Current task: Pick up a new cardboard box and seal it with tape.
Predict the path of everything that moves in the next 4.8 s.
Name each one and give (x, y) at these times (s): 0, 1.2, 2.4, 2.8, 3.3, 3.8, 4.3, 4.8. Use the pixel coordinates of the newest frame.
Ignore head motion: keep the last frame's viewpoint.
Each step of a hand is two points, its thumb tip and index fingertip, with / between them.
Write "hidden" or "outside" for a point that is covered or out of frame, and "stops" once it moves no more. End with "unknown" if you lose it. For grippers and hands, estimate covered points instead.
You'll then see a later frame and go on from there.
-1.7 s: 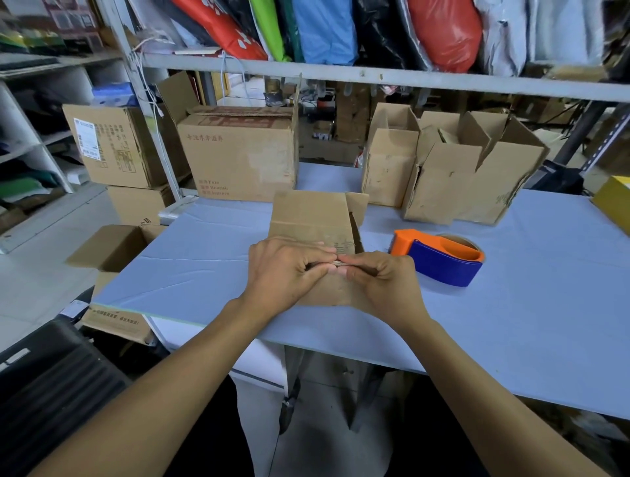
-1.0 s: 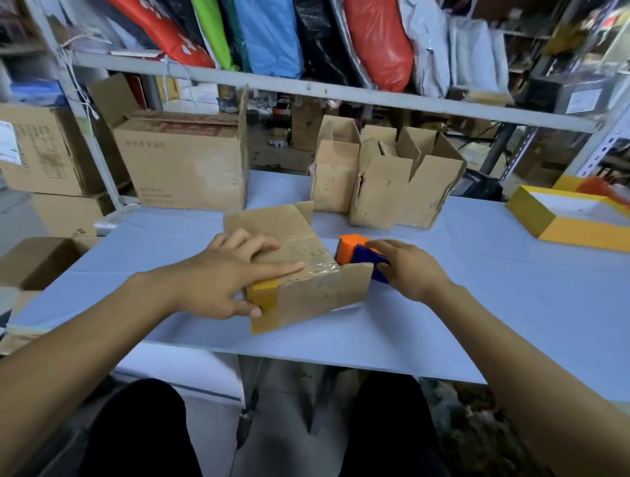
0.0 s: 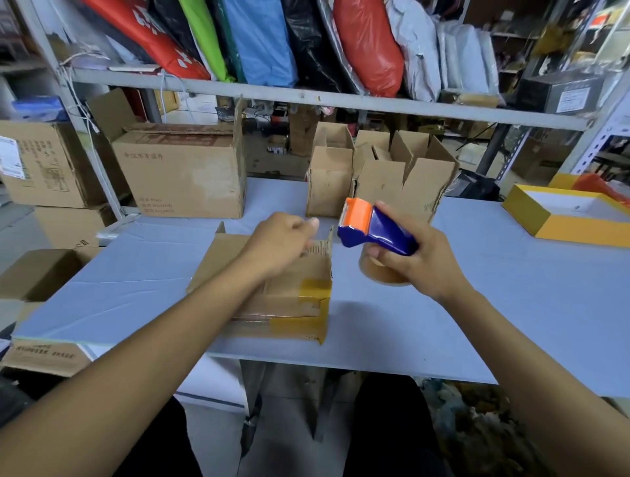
orange and blue tape dispenser: (380, 239) (375, 241) (369, 261) (369, 264) (384, 268) (374, 275) (376, 283) (377, 253)
left hand: (315, 217)/(311, 244) (290, 224)/(288, 235) (309, 243)/(323, 235) (326, 264)/(326, 247) (339, 279)/(339, 250) (338, 277)/(337, 266) (339, 276)/(336, 273) (337, 275)/(332, 276)
right hand: (372, 251)/(379, 206) (368, 244)/(362, 213) (365, 267)/(358, 237) (365, 268)/(357, 240) (381, 273)/(369, 246) (364, 279)/(352, 252) (359, 278)/(352, 261) (385, 267)/(380, 239)

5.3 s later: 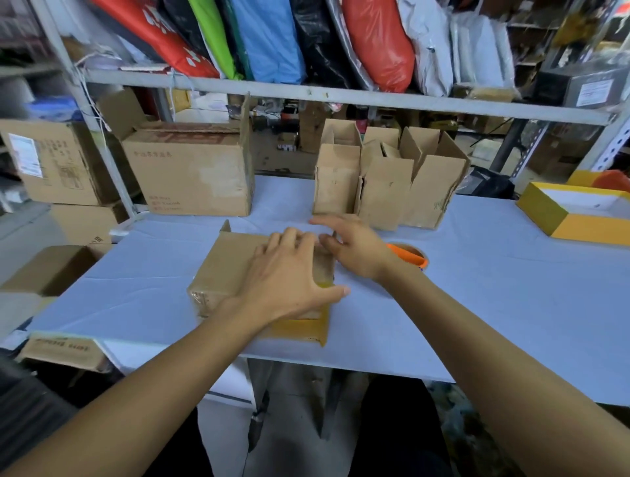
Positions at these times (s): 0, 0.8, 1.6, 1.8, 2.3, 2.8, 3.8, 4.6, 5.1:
small taped cardboard box: (264, 283) (288, 260) (283, 260) (284, 261) (287, 261) (263, 281) (274, 274) stops
orange and blue tape dispenser: (398, 260) (398, 260) (398, 260) (398, 260) (398, 260) (375, 260) (377, 242) (382, 266) (378, 270)
left hand: (345, 285)/(320, 239) (297, 271)/(303, 251) (302, 272)/(304, 265) (302, 271)/(306, 263) (293, 292)/(292, 255) (318, 305)/(309, 266) (328, 229)/(340, 241) (296, 248)/(280, 264) (322, 249)/(316, 250)
right hand: (321, 236)/(311, 221) (314, 256)/(306, 245) (312, 276)/(309, 257) (310, 275)/(306, 253) (311, 276)/(310, 251) (366, 257)/(370, 235) (371, 253)/(375, 209) (376, 272)/(368, 239) (374, 269)/(366, 242)

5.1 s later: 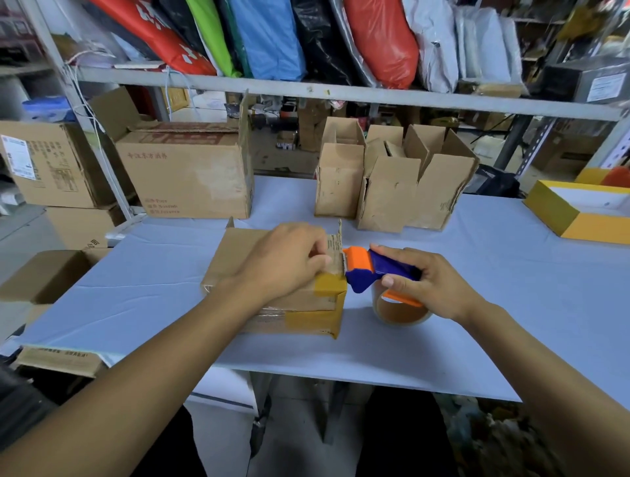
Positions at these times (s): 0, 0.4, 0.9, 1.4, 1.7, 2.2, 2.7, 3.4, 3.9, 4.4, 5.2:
small taped cardboard box: (278, 281) (277, 281) (276, 281) (275, 282) (275, 283) (277, 283) (269, 286) (240, 279) (240, 281) (258, 277) (263, 279)
orange and blue tape dispenser: (387, 277) (387, 277) (411, 285) (389, 287) (394, 295) (391, 257) (385, 277) stops
left hand: (327, 256)/(320, 257) (325, 273)/(339, 273) (323, 272)/(340, 269) (341, 281)/(348, 278) (340, 282)/(346, 280) (351, 293)/(343, 284) (339, 310)/(334, 304) (244, 290)/(249, 265) (243, 288)/(252, 272) (273, 302)/(272, 258) (254, 247)/(217, 233)
right hand: (382, 277)/(373, 247) (382, 278)/(372, 249) (406, 285)/(394, 255) (375, 287)/(364, 261) (376, 289)/(367, 270) (393, 273)/(391, 234) (353, 258)/(327, 241) (251, 288)/(256, 266) (255, 285)/(258, 269) (297, 281)/(292, 265) (309, 291)/(308, 255)

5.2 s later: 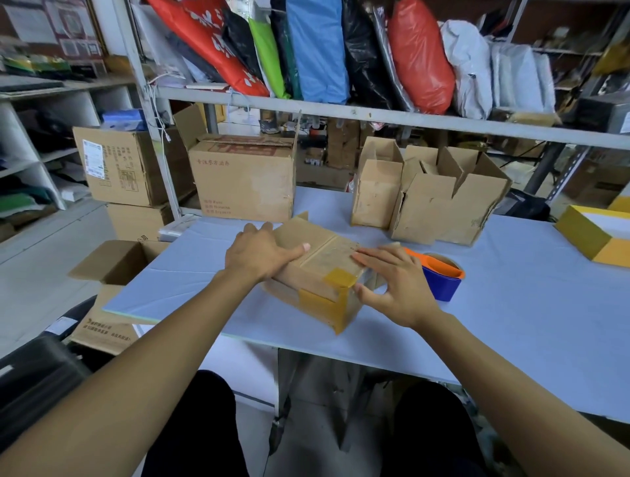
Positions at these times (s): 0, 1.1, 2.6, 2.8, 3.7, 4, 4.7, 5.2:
small taped cardboard box: (315, 270) (354, 220) (332, 295) stops
orange and blue tape dispenser: (430, 273) (430, 273) (419, 267) (432, 252) (438, 254) stops
left hand: (307, 244)/(273, 231) (374, 257)/(340, 173) (402, 277)/(368, 261) (401, 274)/(367, 267) (396, 226)/(405, 243) (397, 228)/(402, 241) (391, 233)/(398, 244) (386, 239)/(388, 254)
right hand: (356, 282)/(353, 253) (374, 225)/(384, 193) (430, 273)/(410, 242) (438, 260)/(435, 231) (430, 266)/(440, 223) (431, 269)/(437, 228) stops

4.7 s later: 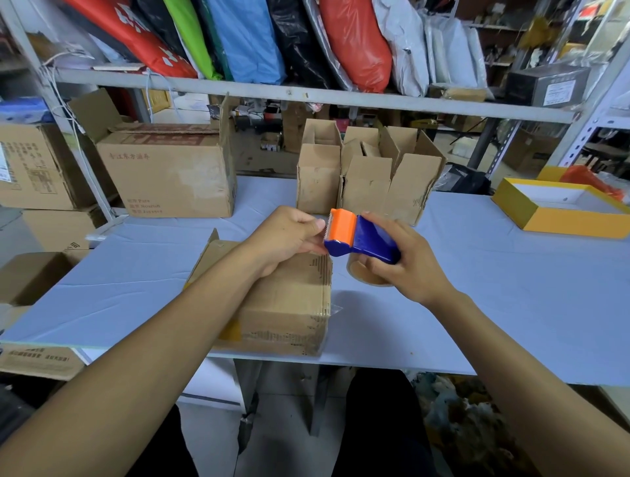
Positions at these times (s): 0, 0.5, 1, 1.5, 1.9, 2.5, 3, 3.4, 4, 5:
orange and blue tape dispenser: (365, 243) (363, 246) (359, 252) (363, 251) (388, 256) (373, 268) (371, 269) (372, 268) (373, 268) (377, 270)
left hand: (322, 223)/(330, 234) (317, 230)/(320, 245) (308, 238)/(317, 249) (307, 232)/(306, 248) (287, 233)/(282, 248) (277, 248)/(281, 236) (292, 246)/(290, 248) (328, 248)/(309, 262) (316, 233)/(307, 244) (342, 280)/(334, 247)
right hand: (362, 258)/(366, 213) (360, 261)/(363, 214) (354, 260)/(359, 226) (357, 255)/(357, 224) (382, 260)/(378, 237) (366, 271)/(361, 253) (362, 272)/(358, 252) (364, 272)/(360, 251) (367, 271)/(363, 249) (374, 272)/(365, 251)

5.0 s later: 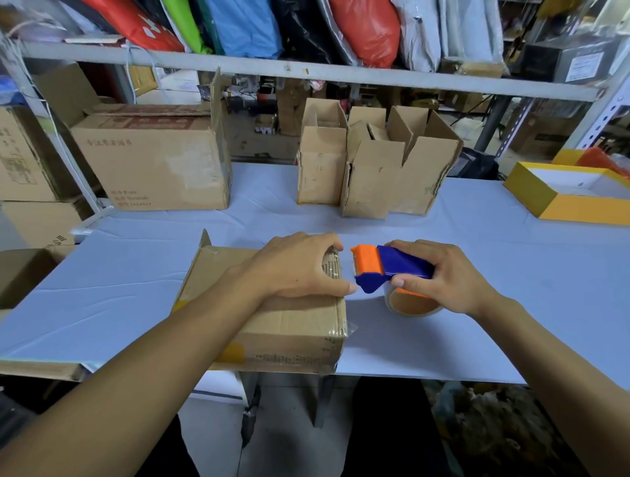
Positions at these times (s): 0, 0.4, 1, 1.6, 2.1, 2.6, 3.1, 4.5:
small taped cardboard box: (266, 308) (266, 308) (265, 309) (262, 308) (264, 309) (254, 308) (259, 261) (277, 272)
orange and blue tape dispenser: (398, 273) (413, 274) (399, 283) (407, 282) (390, 255) (397, 264) (397, 264) (383, 260)
left hand: (355, 283)/(345, 244) (355, 282)/(348, 247) (354, 281)/(344, 273) (351, 280)/(340, 276) (346, 279)/(341, 283) (346, 311)/(324, 251) (277, 281)/(279, 236) (307, 333)/(311, 255)
right hand: (393, 275)/(381, 251) (409, 275)/(399, 256) (384, 277)/(384, 264) (395, 279)/(396, 265) (403, 272)/(398, 244) (339, 262)/(311, 252) (289, 276)/(281, 245) (359, 260)/(364, 232)

